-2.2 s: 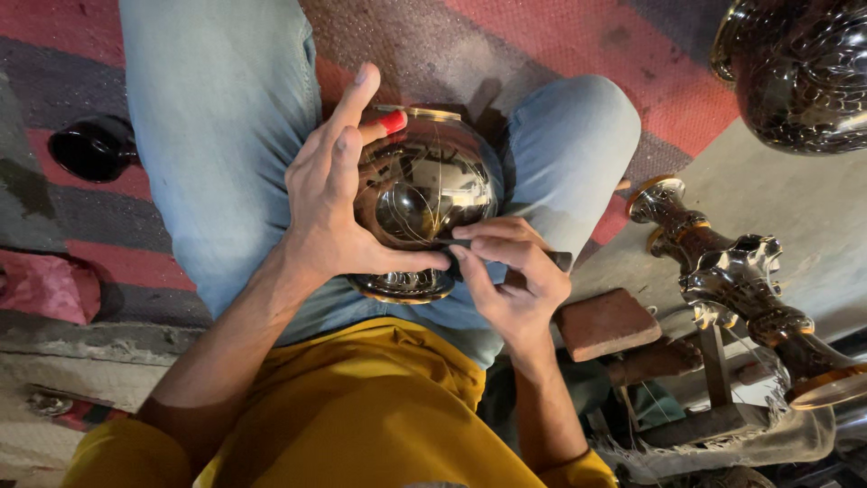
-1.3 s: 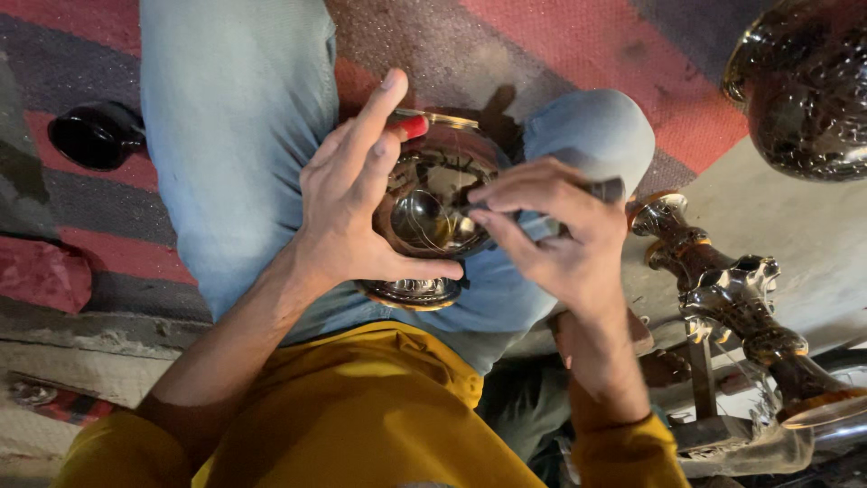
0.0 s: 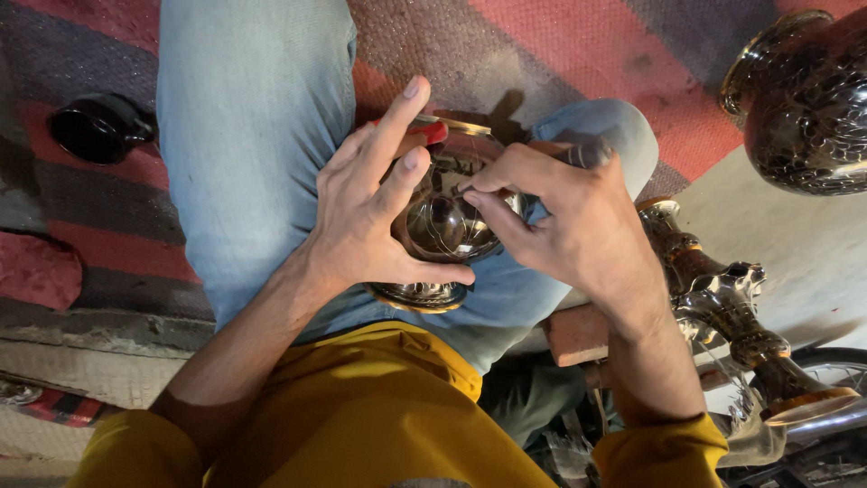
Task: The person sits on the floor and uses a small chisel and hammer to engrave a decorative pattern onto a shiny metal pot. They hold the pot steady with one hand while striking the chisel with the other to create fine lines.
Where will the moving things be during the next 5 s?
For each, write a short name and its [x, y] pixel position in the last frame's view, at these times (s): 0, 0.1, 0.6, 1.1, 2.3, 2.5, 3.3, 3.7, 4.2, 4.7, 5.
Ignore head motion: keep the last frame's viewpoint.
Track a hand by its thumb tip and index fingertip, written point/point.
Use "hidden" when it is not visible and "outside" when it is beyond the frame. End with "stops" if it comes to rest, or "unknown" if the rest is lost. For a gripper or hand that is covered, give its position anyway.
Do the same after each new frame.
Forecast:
small metal engraving chisel: [531, 174] [534, 176] [544, 192] [547, 210] [558, 228] [562, 237] [531, 252] stops
left hand: [481, 282]/[415, 161] [482, 281]/[417, 156] [476, 283]/[410, 162] [477, 277]/[413, 154] [469, 270]/[407, 136] [466, 275]/[390, 158] [454, 281]/[387, 166] [456, 278]/[391, 162] [461, 279]/[395, 163] [463, 278]/[398, 159] [463, 280]/[401, 158]
right hand: [476, 199]/[480, 181] [477, 201]/[482, 185] [483, 211]/[495, 198] [486, 220]/[498, 214] [509, 221]/[527, 218] [524, 221]/[540, 214] [509, 226]/[520, 236] [504, 228]/[518, 235] [503, 228]/[520, 234] [503, 227]/[519, 232] [495, 233]/[510, 237]

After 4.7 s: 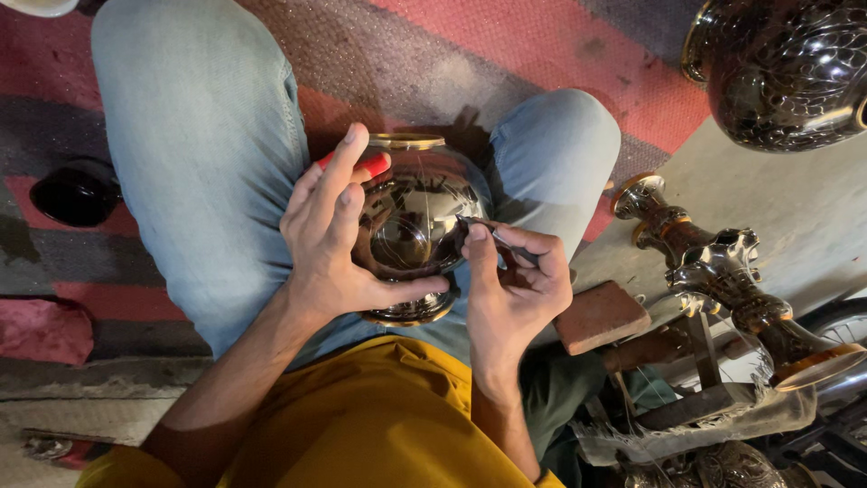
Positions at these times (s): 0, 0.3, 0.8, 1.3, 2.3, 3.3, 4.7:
small shiny black pot with brass rim: [413, 220] [413, 220] [413, 220] [412, 220] [416, 223] [398, 229] [405, 232]
small metal engraving chisel: [513, 247] [511, 250] [508, 252] [506, 254] [499, 256] [478, 189] [498, 239]
left hand: [448, 286]/[349, 186] [449, 287]/[352, 185] [450, 282]/[352, 182] [450, 283]/[349, 184] [450, 275]/[351, 178] [468, 271]/[322, 203] [464, 268]/[314, 210]
right hand: [481, 229]/[498, 232] [474, 236]/[490, 238] [468, 240]/[485, 239] [468, 242]/[485, 241] [458, 249]/[477, 247] [429, 209]/[431, 199] [449, 243]/[450, 236]

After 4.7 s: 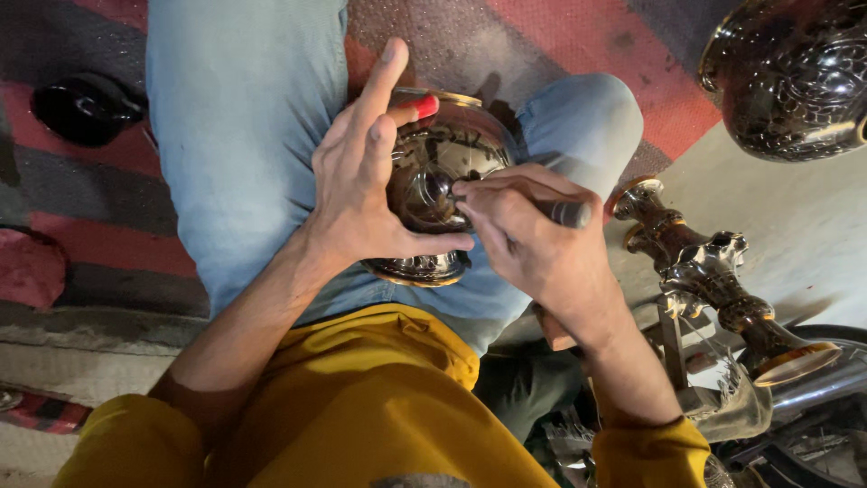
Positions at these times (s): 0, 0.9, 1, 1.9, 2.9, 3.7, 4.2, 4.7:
small metal engraving chisel: [522, 206] [588, 199] [597, 200] [531, 212] [511, 230] [500, 249] [497, 245] [525, 153]
left hand: [480, 235]/[375, 124] [475, 246]/[492, 171] [473, 245]/[475, 169] [468, 248]/[393, 171] [474, 237]/[396, 165] [469, 239]/[396, 164] [467, 238]/[395, 164] [474, 240]/[394, 155]
right hand: [469, 207]/[475, 197] [535, 192]/[560, 185] [544, 195]/[567, 193] [496, 188]/[515, 192] [472, 211]/[490, 213] [460, 220]/[478, 226] [451, 226]/[472, 226] [509, 148]/[529, 138]

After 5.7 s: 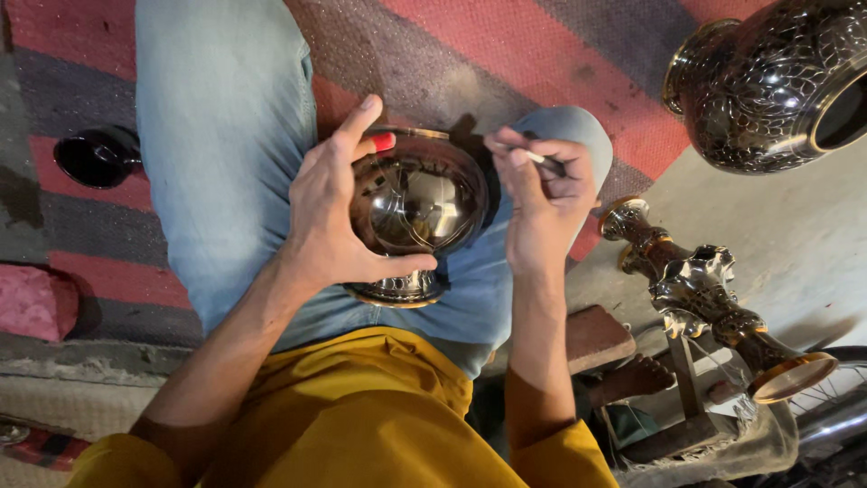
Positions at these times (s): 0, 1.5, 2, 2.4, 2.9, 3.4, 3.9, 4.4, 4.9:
small metal engraving chisel: [540, 160] [485, 180] [500, 199] [504, 224] [503, 244] [499, 256] [491, 278] [507, 244] [510, 247]
left hand: [432, 256]/[369, 104] [457, 275]/[353, 170] [458, 269]/[352, 162] [457, 271]/[350, 162] [455, 264]/[347, 155] [451, 262]/[347, 154] [452, 262]/[347, 153] [439, 263]/[360, 129] [438, 268]/[360, 140]
right hand: [518, 155]/[535, 148] [435, 199]/[443, 194] [453, 213]/[460, 207] [462, 223]/[472, 218] [459, 231]/[473, 233] [457, 237]/[472, 243] [452, 258]/[464, 264] [484, 233]/[502, 229] [486, 225]/[502, 231]

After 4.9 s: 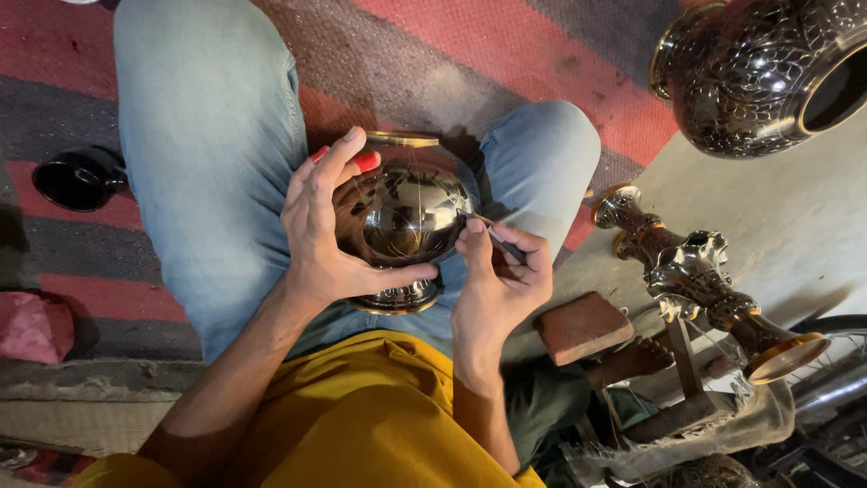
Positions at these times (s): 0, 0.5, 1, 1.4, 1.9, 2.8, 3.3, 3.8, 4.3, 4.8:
small metal engraving chisel: [504, 244] [500, 243] [501, 243] [499, 243] [494, 242] [491, 248] [488, 250] [498, 243] [474, 167] [464, 168]
left hand: [433, 270]/[346, 148] [433, 268]/[351, 143] [439, 270]/[331, 165] [436, 269]/[332, 163] [435, 267]/[335, 160] [437, 266]/[344, 158] [437, 264]/[339, 155] [434, 273]/[351, 170] [445, 277]/[336, 178] [449, 282]/[345, 182]
right hand: [479, 223]/[495, 229] [474, 223]/[488, 228] [472, 225]/[487, 228] [464, 231]/[484, 231] [458, 234]/[478, 233] [451, 246]/[470, 239] [449, 248]/[468, 240] [451, 246]/[471, 233] [423, 199]/[430, 184] [417, 197]/[428, 184]

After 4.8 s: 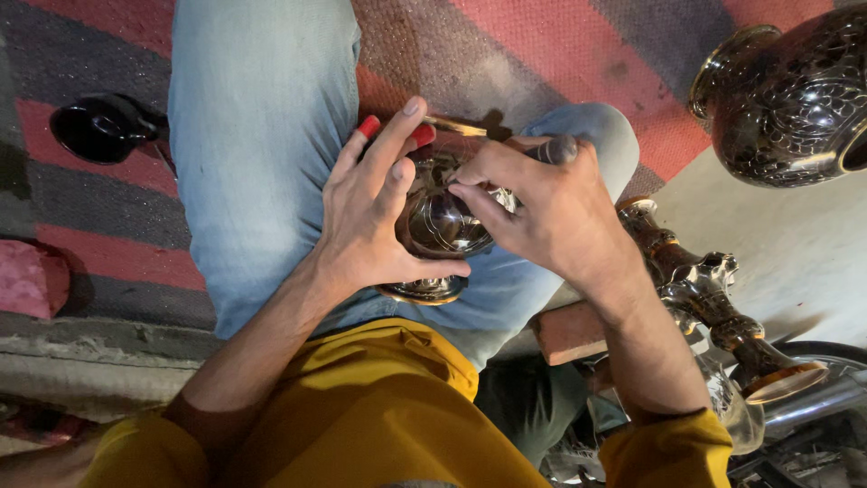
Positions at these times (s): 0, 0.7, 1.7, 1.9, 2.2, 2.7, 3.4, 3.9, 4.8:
small metal engraving chisel: [509, 165] [527, 185] [532, 218] [531, 230] [551, 227] [525, 238] [523, 242] [521, 243] [517, 246]
right hand: [456, 189]/[471, 178] [475, 205]/[482, 196] [480, 221]/[494, 215] [481, 232]/[494, 224] [505, 220]/[523, 212] [501, 219]/[519, 223] [492, 221]/[507, 224] [489, 225]/[504, 228] [479, 236]/[497, 234]

